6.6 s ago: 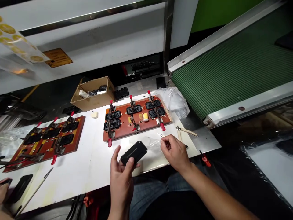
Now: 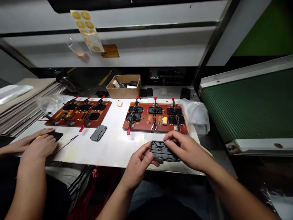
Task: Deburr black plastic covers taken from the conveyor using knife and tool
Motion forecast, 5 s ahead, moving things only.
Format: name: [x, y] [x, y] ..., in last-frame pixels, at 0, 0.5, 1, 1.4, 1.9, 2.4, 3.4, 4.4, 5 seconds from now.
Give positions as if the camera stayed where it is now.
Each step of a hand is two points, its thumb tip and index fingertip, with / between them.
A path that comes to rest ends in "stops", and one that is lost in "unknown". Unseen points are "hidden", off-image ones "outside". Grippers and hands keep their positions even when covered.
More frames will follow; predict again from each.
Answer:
black plastic cover: [164, 152] [143, 133] [156, 116] [156, 118] stops
black plastic cover: [176, 120] [176, 120] [176, 120] [176, 120] [176, 120] [176, 120] [176, 120] [158, 171] [148, 172]
cream-handled side cutters: hidden [203, 147] [203, 147] [203, 147] [203, 147] [203, 147] hidden [197, 137] [167, 173]
left hand: [153, 153]/[157, 144] [140, 135]/[131, 127] [155, 119]/[152, 112] [154, 120]/[151, 114] [153, 122]/[151, 128] [157, 133]/[155, 142] [152, 138]/[151, 143] [161, 166]/[155, 152] [150, 177]/[144, 150]
right hand: [171, 143]/[168, 144] [164, 156]/[161, 155] [165, 154]/[161, 153] [165, 154]/[161, 153] [166, 154]/[161, 153] [174, 142]/[173, 139] [173, 115]/[173, 116] [197, 144]/[196, 134] [164, 179]/[160, 172]

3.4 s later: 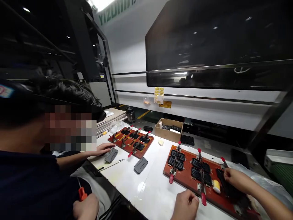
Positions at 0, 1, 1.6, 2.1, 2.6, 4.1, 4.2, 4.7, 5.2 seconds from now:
black plastic cover: [233, 190] outside outside outside outside outside outside outside outside
left hand: [199, 195]/[197, 203] outside outside/[195, 209] outside/[195, 209] outside/[191, 203] outside/[209, 209] outside outside outside
right hand: [226, 175]/[227, 176] outside outside outside outside unknown

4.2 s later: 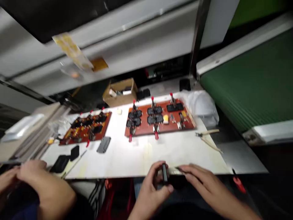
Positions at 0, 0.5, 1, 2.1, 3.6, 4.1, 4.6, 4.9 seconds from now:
black plastic cover: [165, 174] [167, 180] [168, 181] [174, 175] [168, 175] [156, 164] [163, 158] [162, 159]
cream-handled craft knife: [182, 172] [180, 190] [181, 191] [192, 177] [196, 152] [192, 153] stops
yellow and white cylindrical tool: [166, 119] [166, 119] [166, 119] [166, 119] [166, 119] [168, 136] [170, 156] [164, 146]
left hand: [172, 188]/[165, 165] [174, 195]/[170, 167] [174, 196]/[171, 168] [176, 188]/[171, 162] [175, 183]/[165, 162] [154, 174]/[150, 153] [172, 174]/[162, 147] [170, 171]/[161, 147]
right hand: [189, 178]/[178, 170] [190, 198]/[175, 184] [190, 199]/[176, 184] [177, 180]/[181, 181] [195, 152]/[191, 147] [161, 121]/[164, 117] [171, 161]/[169, 153] [165, 152]/[163, 147]

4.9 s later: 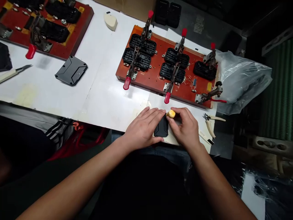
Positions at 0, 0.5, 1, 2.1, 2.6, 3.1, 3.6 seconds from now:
yellow and white cylindrical tool: [171, 114] [171, 115] [170, 122] [167, 131] [174, 138] [170, 125] [212, 80]
right hand: [169, 120]/[169, 114] [168, 120]/[169, 116] [168, 124]/[168, 121] [173, 137]/[169, 135] [174, 132]/[170, 129] [171, 130]/[169, 128] [200, 90]/[210, 74]

